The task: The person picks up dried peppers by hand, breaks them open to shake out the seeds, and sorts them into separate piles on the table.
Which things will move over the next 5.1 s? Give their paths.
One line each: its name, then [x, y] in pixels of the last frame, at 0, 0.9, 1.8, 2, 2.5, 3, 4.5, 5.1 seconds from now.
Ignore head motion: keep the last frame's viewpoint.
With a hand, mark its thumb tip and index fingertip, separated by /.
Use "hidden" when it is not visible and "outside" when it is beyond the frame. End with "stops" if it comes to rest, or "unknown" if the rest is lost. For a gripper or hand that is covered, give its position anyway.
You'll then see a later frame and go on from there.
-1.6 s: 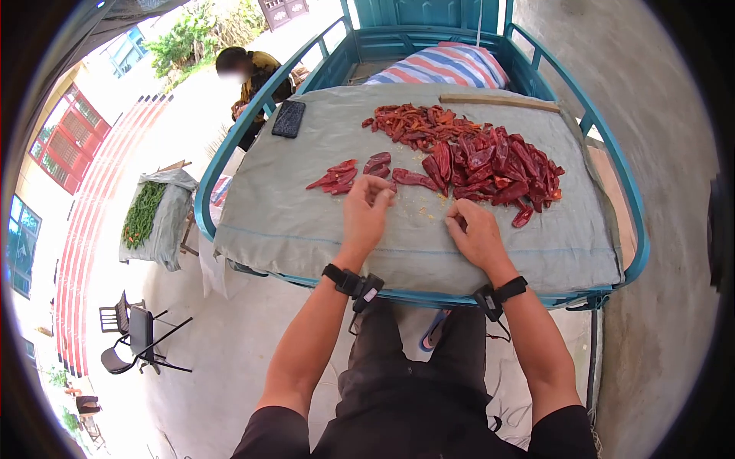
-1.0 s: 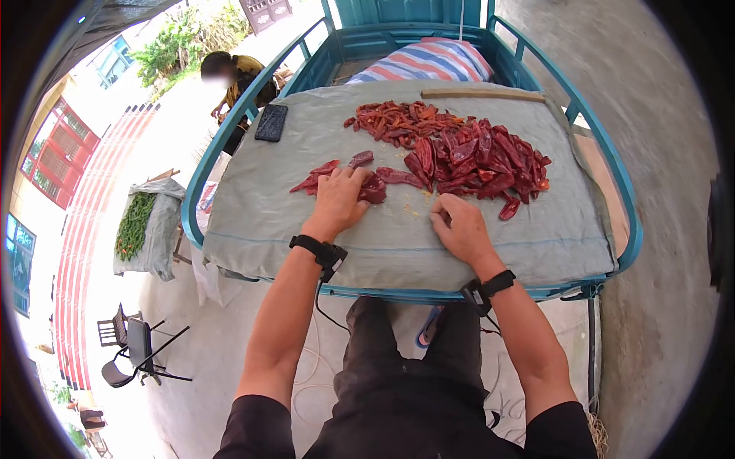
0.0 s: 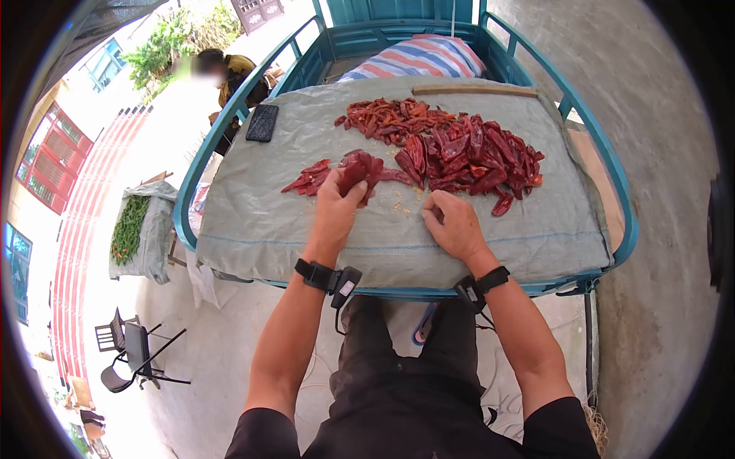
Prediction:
broad dark red dried pepper: [354, 171] [392, 193] [399, 196] [403, 196] [411, 197] [420, 192] [477, 125] hidden
flat dark red dried pepper: [371, 169] [442, 187] [435, 194] [437, 198] [437, 198] hidden hidden hidden
crinkled dark red dried pepper: [366, 188] [405, 193] [410, 198] [414, 197] [397, 194] [397, 190] [393, 182] [397, 177]
left hand: [364, 182]/[360, 168] [406, 196]/[408, 187] [411, 206]/[408, 184] [413, 207]/[410, 187] [411, 204]/[407, 190] [405, 198]/[408, 192] [394, 201]/[402, 193] [395, 195]/[408, 188]
right hand: [427, 213]/[432, 211] [441, 197]/[448, 200] [433, 210]/[439, 205] [434, 211]/[432, 201] [419, 214]/[419, 204] [424, 206]/[427, 203] [480, 132]/[487, 133] [463, 150]/[469, 150]

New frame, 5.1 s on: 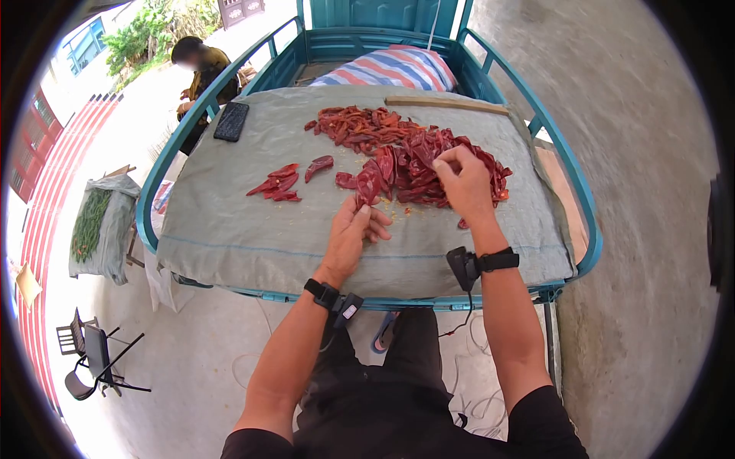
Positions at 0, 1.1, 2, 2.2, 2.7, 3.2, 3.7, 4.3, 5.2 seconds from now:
curved dark red dried pepper: [318, 165] [318, 165] [318, 165] [318, 165] [322, 163] [380, 135] hidden hidden hidden
long wrinkled dried pepper: [350, 181] [350, 181] [350, 181] [350, 181] [350, 181] [350, 181] [350, 181] [360, 191] [395, 189]
crinkled dark red dried pepper: [367, 186] [446, 137] hidden hidden hidden hidden hidden hidden hidden
left hand: [365, 204]/[378, 198] [372, 217]/[379, 200] [375, 214]/[380, 204] [354, 189]/[357, 179] [308, 169]/[312, 159] [383, 145]/[373, 138] [342, 170]/[349, 157] [346, 196]/[355, 183] [368, 193]/[381, 179]
right hand: [436, 163]/[441, 164] [442, 140]/[453, 150] [402, 233]/[407, 227] stops

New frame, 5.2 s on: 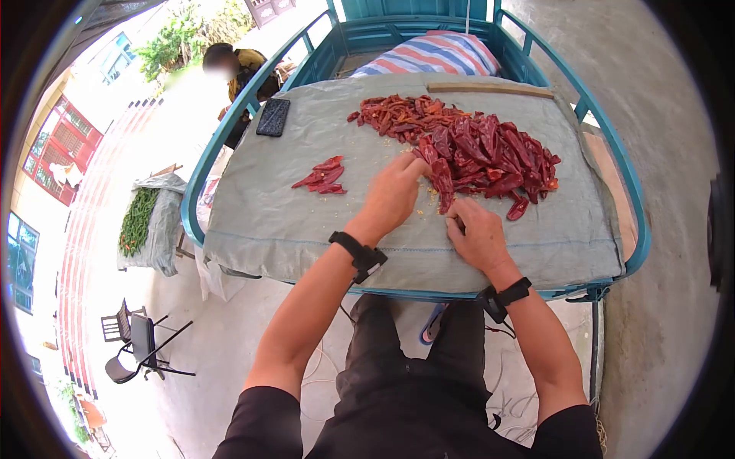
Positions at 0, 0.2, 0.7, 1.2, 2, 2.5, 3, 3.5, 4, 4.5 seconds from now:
bunch of small red dried peppers: [323, 178] [323, 178] [329, 174] [330, 175] [395, 198] [397, 195] [390, 188] stops
left hand: [413, 184]/[425, 170] [355, 179]/[357, 149] [331, 194]/[325, 157] [332, 188]/[328, 168] [386, 172]/[376, 181] [383, 208]/[372, 195] [382, 181]/[377, 179] [389, 204]/[380, 194] [386, 204]/[374, 192] [440, 146]/[430, 147]

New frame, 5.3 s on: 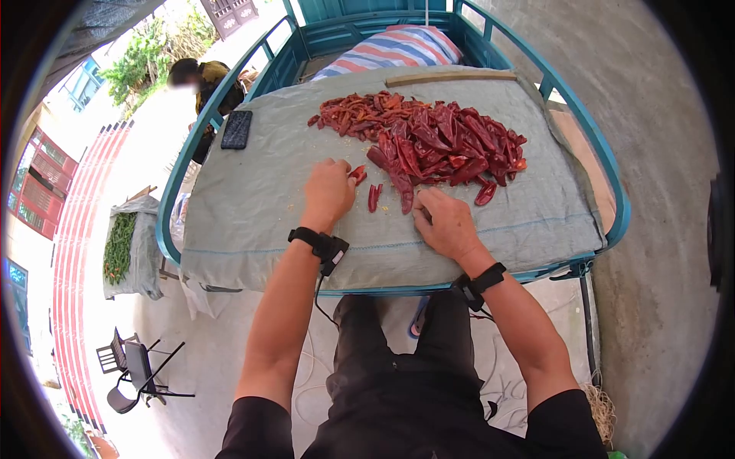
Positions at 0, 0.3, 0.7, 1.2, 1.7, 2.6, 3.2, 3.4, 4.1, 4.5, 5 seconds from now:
bunch of small red dried peppers: [358, 177] [354, 178] [376, 189] [376, 197] [357, 161] hidden hidden hidden hidden hidden hidden
pair of short red dried peppers: hidden hidden hidden [402, 190] [402, 190] [399, 187] [335, 164] [323, 172] [330, 178] [306, 177] [305, 182]
left hand: [353, 178]/[346, 169] [349, 183]/[344, 178] [379, 195]/[365, 192] [377, 204]/[364, 197] [362, 157]/[355, 160] [407, 190]/[381, 164] [349, 175]/[334, 165] [335, 178]/[321, 168] [335, 187]/[331, 183] [308, 184]/[292, 176] [401, 185]/[415, 165]

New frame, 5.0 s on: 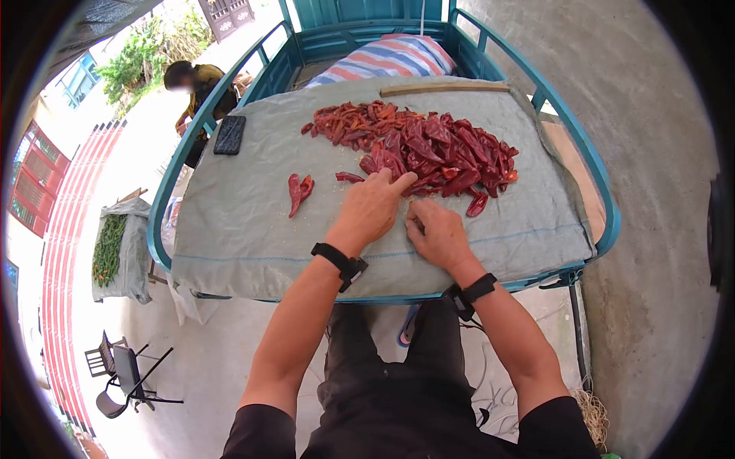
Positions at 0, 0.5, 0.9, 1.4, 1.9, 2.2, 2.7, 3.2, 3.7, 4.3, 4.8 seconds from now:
small crumpled dried pepper: hidden [372, 177] [311, 180] [320, 173] stops
large glossy red dried pepper: hidden hidden [376, 153] [376, 153] [377, 156] [370, 162] [354, 179] [357, 184] [363, 187] [379, 195] [307, 166]
wide maroon dried pepper: hidden hidden [366, 166] [369, 167] [373, 168] [374, 169] [372, 181] [382, 195] [381, 194] [379, 197] [304, 170]
tapered maroon dried pepper: hidden hidden hidden hidden hidden hidden [376, 195] [376, 210] stops
left hand: [394, 196]/[408, 176] [376, 188]/[373, 182] [322, 188]/[310, 175] [384, 181]/[380, 160] [371, 180]/[373, 161] [359, 180]/[356, 163] [354, 193]/[347, 186] [355, 195]/[348, 190] [361, 199]/[353, 195] [364, 207]/[360, 201] [305, 180]/[297, 184]

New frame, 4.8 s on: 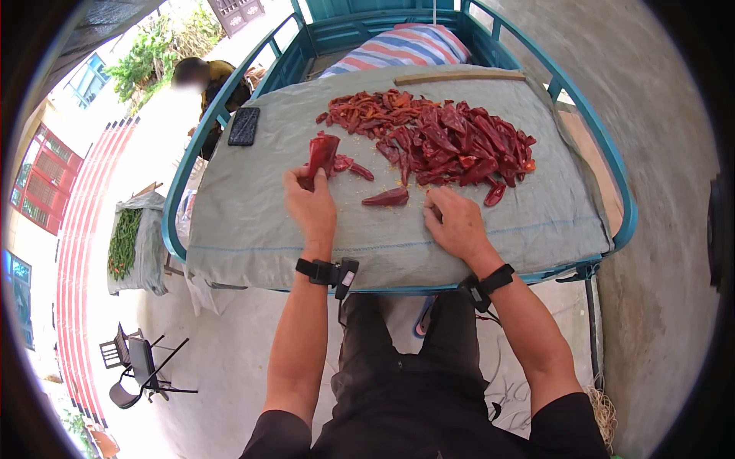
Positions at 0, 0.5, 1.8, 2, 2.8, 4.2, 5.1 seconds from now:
large glossy red dried pepper: [322, 155] [290, 155] [314, 171] [312, 171] [334, 173] [343, 176] [350, 187]
tapered maroon dried pepper: [387, 199] [387, 199] [366, 195] [372, 195] [397, 184] [400, 180] [391, 191]
left hand: [320, 169]/[312, 173] [294, 166]/[286, 170] [324, 186]/[320, 190] [322, 185]/[323, 191] [335, 191]/[334, 189] [343, 196]/[339, 194] [348, 199]/[343, 196]
right hand: [429, 211]/[434, 208] [430, 211]/[434, 207] [391, 198]/[394, 189] [397, 194]/[399, 185] [411, 184]/[411, 170] [414, 182]/[414, 169] [407, 184]/[409, 171]

